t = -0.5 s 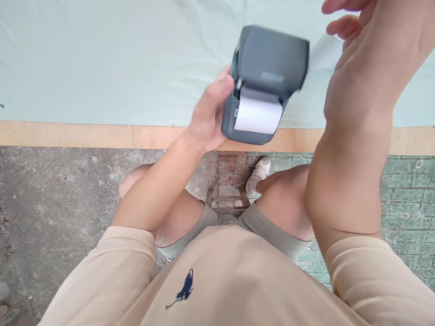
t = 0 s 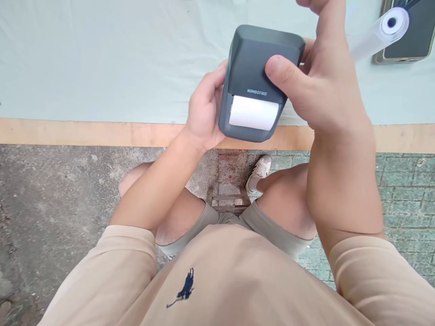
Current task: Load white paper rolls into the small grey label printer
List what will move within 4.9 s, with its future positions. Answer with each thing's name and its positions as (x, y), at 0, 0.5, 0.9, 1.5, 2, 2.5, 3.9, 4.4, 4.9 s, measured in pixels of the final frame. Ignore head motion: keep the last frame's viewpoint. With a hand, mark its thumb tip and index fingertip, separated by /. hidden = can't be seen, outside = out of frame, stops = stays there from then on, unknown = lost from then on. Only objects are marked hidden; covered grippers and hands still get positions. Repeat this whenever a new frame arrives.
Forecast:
small grey label printer: (257, 89) (257, 84) (256, 89) (252, 77) (253, 81) (256, 83) (262, 88) (259, 83) (259, 80)
white paper roll with wide black core: (254, 111) (267, 88) (280, 66) (307, 95) stops
white paper roll with narrow core: (381, 34) (381, 34) (381, 34) (381, 34) (404, 4) (275, 59) (260, 125) (252, 118) (266, 70)
left hand: (228, 64)/(250, 62) (226, 55)/(245, 64) (241, 67)/(265, 64) (227, 54)/(252, 65) (231, 58)/(253, 68) (241, 71)/(258, 56) (232, 65)/(251, 43) (232, 69)/(250, 58) (220, 54)/(252, 52)

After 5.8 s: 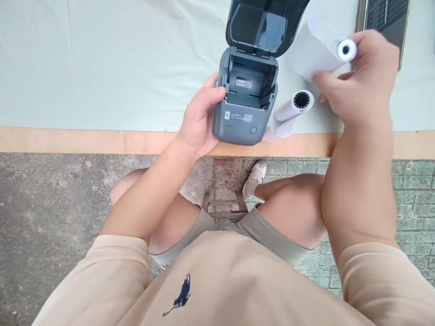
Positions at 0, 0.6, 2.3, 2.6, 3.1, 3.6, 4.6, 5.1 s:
small grey label printer: (245, 95) (246, 94) (245, 97) (244, 97) (242, 95) (243, 95) (238, 89) (238, 88)
white paper roll with wide black core: (294, 107) (308, 108) (247, 90) (239, 125) (239, 122) (247, 85) (294, 105) (294, 105)
white paper roll with narrow core: (333, 56) (330, 53) (330, 53) (330, 53) (330, 53) (330, 53) (330, 53) (260, 95)
left hand: (225, 83)/(244, 69) (228, 85)/(240, 73) (237, 104)/(237, 75) (220, 81)/(235, 69) (213, 78)/(234, 85) (215, 73)/(235, 74) (214, 73)/(238, 72) (225, 83)/(232, 75)
right hand: (327, 72)/(339, 46) (287, 130)/(286, 104) outside (258, 60)/(252, 23) unknown

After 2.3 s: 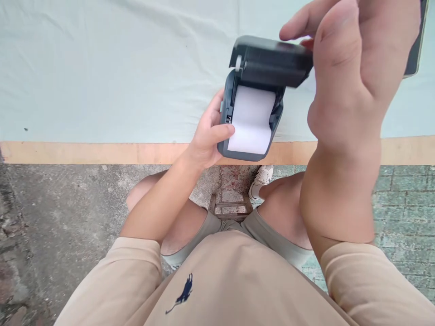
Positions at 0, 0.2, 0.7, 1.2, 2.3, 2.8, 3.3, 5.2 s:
small grey label printer: (251, 113) (250, 116) (248, 111) (250, 111) (244, 106) (244, 107) (247, 112) (253, 121)
white paper roll with wide black core: (254, 107) (245, 141) (246, 135) (253, 102) (300, 121) stops
white paper roll with narrow core: (338, 68) (338, 68) (338, 68) (338, 68) (338, 68) (266, 117) (270, 97) (252, 148)
left hand: (243, 122)/(244, 92) (228, 103)/(241, 88) (220, 96)/(241, 101) (223, 93)/(241, 91) (222, 93)/(244, 90) (232, 102)/(239, 95) (240, 109)/(245, 97) (228, 102)/(249, 92)
right hand: (330, 13)/outside (263, 87)/(258, 53) unknown

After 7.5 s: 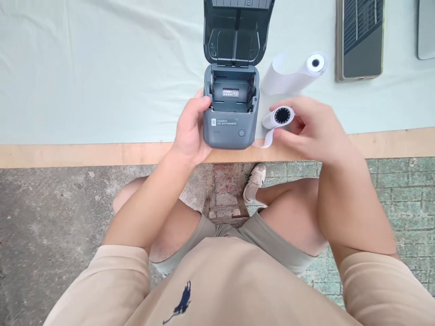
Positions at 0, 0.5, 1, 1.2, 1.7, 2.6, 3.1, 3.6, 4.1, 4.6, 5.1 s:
small grey label printer: (231, 105) (233, 112) (232, 111) (232, 111) (231, 108) (238, 114) (227, 102) (229, 103) (229, 110) stops
white paper roll with wide black core: (278, 118) (241, 94) (231, 101) (230, 132) (231, 130) (247, 116) (284, 118) stops
white paper roll with narrow core: (304, 72) (304, 72) (304, 72) (304, 72) (304, 72) (304, 72) (304, 72) (370, 32) (248, 95) (249, 92) (229, 100)
left hand: (210, 95)/(228, 88) (219, 105)/(227, 90) (216, 105)/(229, 86) (206, 94)/(228, 84) (202, 93)/(221, 83) (226, 108)/(234, 89) (205, 89)/(226, 85) (206, 88)/(229, 84) (223, 102)/(228, 89) (224, 99)/(228, 86) (209, 94)/(223, 90)
right hand: (276, 137)/(274, 118) (234, 113)/(240, 105) (247, 99)/(247, 87) (233, 100)/(238, 79) (234, 93)/(239, 51) (254, 120)/(252, 115) (295, 124)/(295, 101) (363, 61)/(341, 38) (237, 108)/(240, 103) (247, 104)/(250, 106) (240, 119)/(237, 109)

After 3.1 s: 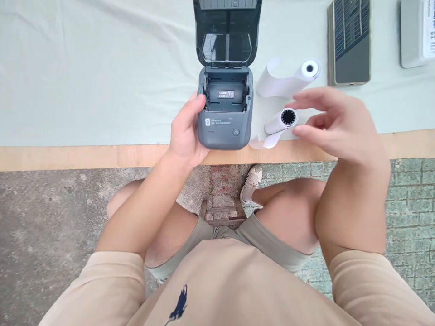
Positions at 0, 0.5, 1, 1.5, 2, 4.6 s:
small grey label printer: (226, 106) (228, 107) (228, 113) (232, 112) (230, 112) (226, 111)
white paper roll with narrow core: (299, 76) (362, 43) (245, 100) (246, 97) (226, 104) (337, 20)
left hand: (204, 92)/(225, 89) (205, 91)/(228, 89) (222, 106)/(227, 93) (223, 103)/(227, 90) (208, 98)/(222, 94) (207, 99)/(224, 98)
right hand: (291, 127)/(292, 106) (355, 71)/(334, 48) (236, 112)/(239, 107) (246, 108)/(248, 110) (239, 122)/(236, 112) (350, 46)/(364, 10)

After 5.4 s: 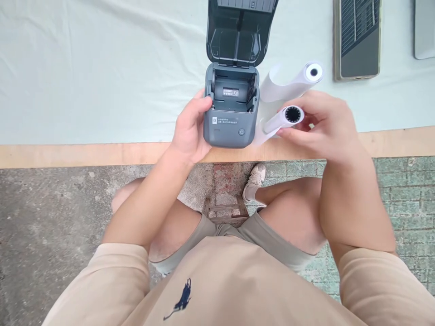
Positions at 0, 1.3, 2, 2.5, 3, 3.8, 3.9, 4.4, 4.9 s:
white paper roll with wide black core: (284, 119) (233, 99) (231, 127) (230, 95) (248, 100) (280, 120) stops
white paper roll with narrow core: (302, 80) (302, 80) (302, 80) (302, 80) (302, 79) (302, 77) (324, 62) (238, 91) (224, 97)
left hand: (211, 94)/(227, 84) (206, 93)/(227, 87) (200, 90)/(223, 93) (192, 86)/(214, 93) (221, 103)/(231, 93) (211, 89)/(233, 83) (212, 90)/(233, 84) (202, 84)/(228, 91) (214, 98)/(225, 86)
right hand: (281, 136)/(281, 121) (286, 28)/outside (233, 100)/(245, 52) (291, 19)/(293, 32) (259, 114)/(249, 107) (296, 86)/(304, 74) (313, 78)/(320, 67) (247, 103)/(246, 98) (234, 115)/(234, 98)

